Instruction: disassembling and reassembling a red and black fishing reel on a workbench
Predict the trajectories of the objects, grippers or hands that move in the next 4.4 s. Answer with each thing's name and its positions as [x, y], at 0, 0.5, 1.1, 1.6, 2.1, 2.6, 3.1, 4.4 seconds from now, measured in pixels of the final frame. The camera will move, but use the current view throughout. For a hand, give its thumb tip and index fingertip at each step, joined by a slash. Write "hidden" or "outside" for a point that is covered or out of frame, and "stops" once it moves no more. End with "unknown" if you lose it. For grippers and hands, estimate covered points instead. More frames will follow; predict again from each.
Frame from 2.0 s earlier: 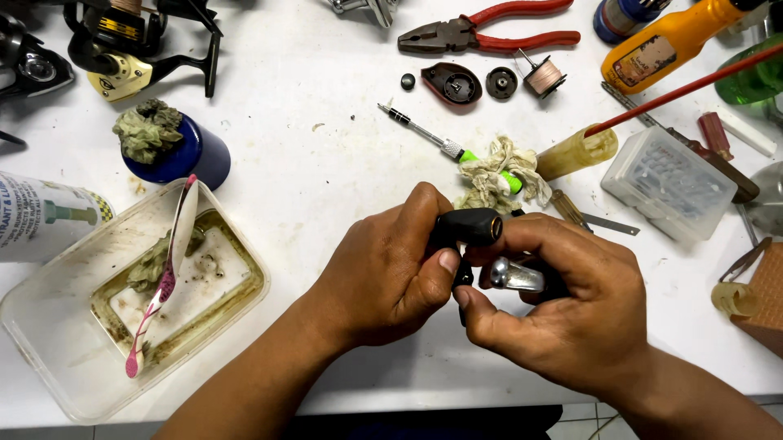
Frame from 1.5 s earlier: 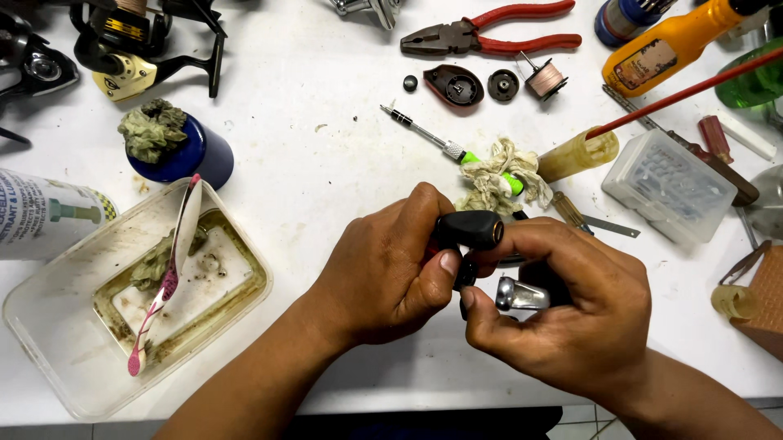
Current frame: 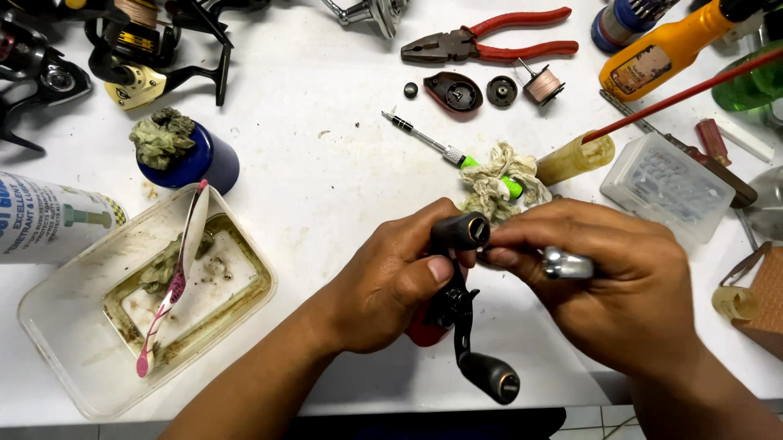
red and black fishing reel: [445, 303] [444, 294] [456, 269] [452, 278] [462, 316] [447, 287] [445, 282] [454, 277]
silver offset ring wrench: [568, 265] [574, 260] [508, 277] [493, 290] [567, 267] [491, 300] [485, 296] [546, 269]
left hand: [449, 262]/[467, 262] [437, 247]/[465, 273] [446, 252]/[459, 239] [436, 246]/[461, 250] [460, 279]/[450, 302] [436, 246]/[449, 274] [431, 247]/[449, 259] [445, 242]/[437, 274]
right hand: [488, 255]/[492, 237] [481, 269]/[507, 235] [526, 288]/[502, 268] [494, 293]/[494, 289] [500, 325]/[495, 317] [497, 306]/[491, 292] [491, 299]/[483, 290] [510, 279]/[502, 281]

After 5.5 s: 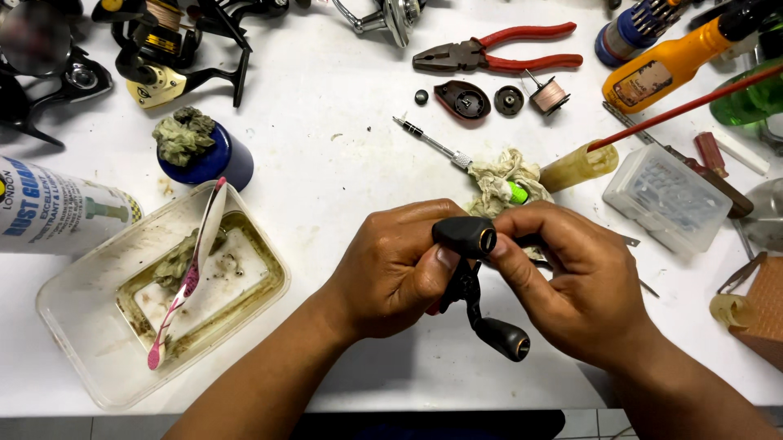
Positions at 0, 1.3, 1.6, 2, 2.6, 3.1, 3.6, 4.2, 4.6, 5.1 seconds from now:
red and black fishing reel: [462, 279] [464, 298] [465, 300] [466, 295] [463, 294] [468, 300] [465, 309] [448, 290] [439, 297] [446, 301]
silver offset ring wrench: [538, 251] [538, 251] [538, 251] [538, 251] [538, 251] [538, 251] [538, 251] [532, 241] [530, 222] [521, 344]
left hand: [455, 243]/[452, 280] [463, 255]/[475, 280] [468, 260]/[461, 290] [461, 251]/[477, 277] [461, 253]/[483, 267] [469, 259]/[481, 273] [465, 272]/[479, 292] [432, 244]/[459, 271] [419, 260]/[452, 275] [431, 266]/[453, 280]
right hand: [492, 243]/[491, 237] [476, 321]/[494, 290] [478, 323]/[486, 296] [506, 303]/[502, 276] [479, 317]/[484, 283] [472, 327]/[480, 294] [471, 335]/[477, 301] [514, 257]/[515, 232] [548, 245]/[543, 221] [551, 354]/[535, 367]

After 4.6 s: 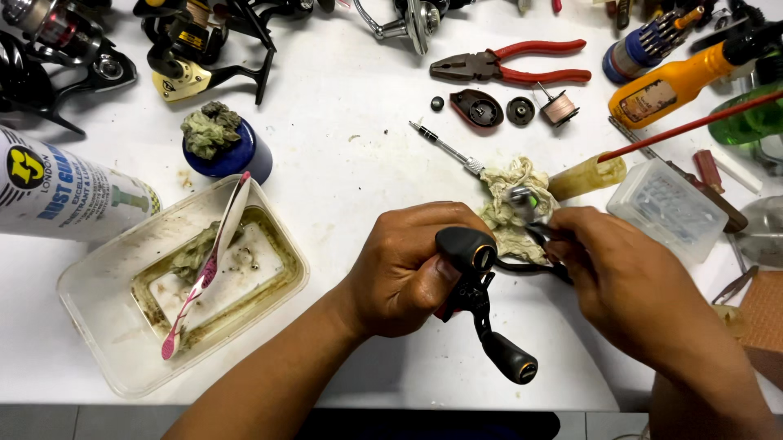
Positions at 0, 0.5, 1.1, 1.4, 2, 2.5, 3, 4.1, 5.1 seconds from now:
red and black fishing reel: [467, 291] [472, 296] [471, 290] [471, 294] [474, 292] [474, 300] [474, 304] [351, 194] [425, 233]
silver offset ring wrench: [541, 227] [536, 342] [522, 336] [527, 337] [529, 330] [526, 337] [526, 341] [492, 244] [521, 258]
left hand: [455, 254]/[476, 272] [462, 260]/[477, 276] [457, 257]/[475, 267] [456, 265]/[480, 274] [468, 259]/[477, 276] [466, 263]/[476, 285] [469, 269]/[466, 291] [278, 156]/[331, 169] [399, 177]/[434, 213]
right hand: [557, 251]/[552, 228] [565, 352]/[547, 366] [543, 348]/[525, 355] [546, 343]/[534, 364] [547, 340]/[533, 348] [544, 350]/[527, 348] [539, 354]/[533, 362] [501, 253]/[504, 232] [455, 128]/[456, 135]

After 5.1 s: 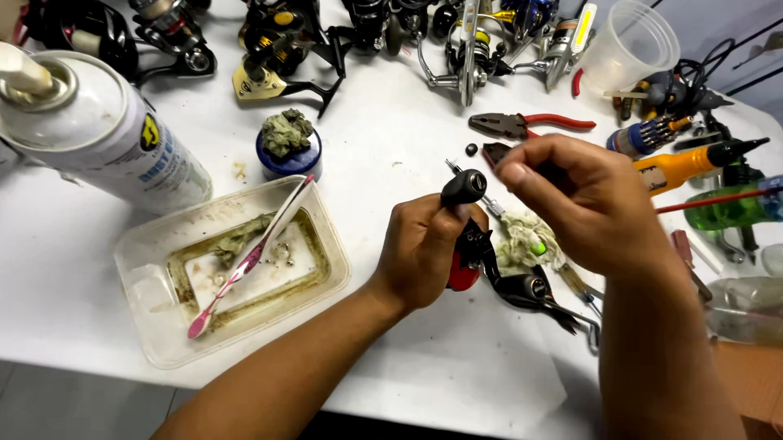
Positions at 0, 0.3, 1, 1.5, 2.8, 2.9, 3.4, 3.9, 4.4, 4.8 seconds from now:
red and black fishing reel: [471, 254] [480, 270] [481, 263] [478, 250] [469, 256] [467, 255] [464, 255] [479, 265] [492, 285] [493, 286]
green-handled precision screwdriver: [494, 208] [494, 208] [494, 208] [494, 208] [494, 208] [494, 208] [490, 206] [571, 230] [693, 270] [655, 289]
stained white rag: [530, 236] [530, 236] [530, 236] [530, 236] [530, 236] [530, 236] [530, 236] [578, 206] [548, 223] [548, 223]
left hand: [462, 203]/[477, 240] [479, 221]/[486, 259] [465, 225]/[458, 265] [460, 215]/[450, 252] [440, 209]/[481, 247] [439, 208]/[477, 244] [436, 212]/[474, 248] [451, 218]/[484, 250] [489, 247]/[498, 273] [497, 241]/[492, 278]
right hand: [508, 172]/[505, 178] [503, 268]/[500, 256] [495, 267]/[500, 256] [493, 249]/[498, 243] [580, 286]/[570, 272] [595, 275]/[586, 264] [528, 249]/[534, 239] [621, 244]/[634, 216] outside/[754, 248] outside/[720, 270]

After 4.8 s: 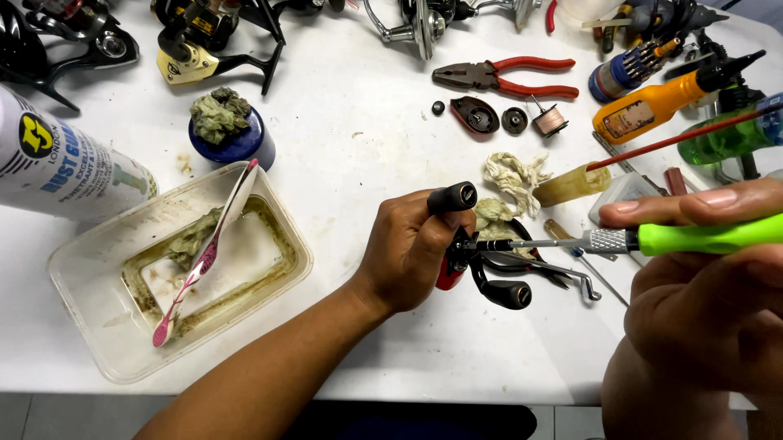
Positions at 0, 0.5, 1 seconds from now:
left hand: [454, 207]/[460, 246] [457, 203]/[457, 246] [459, 222]/[459, 243]
right hand: outside/[702, 210] [782, 284]/[696, 224] [779, 257]/[703, 213]

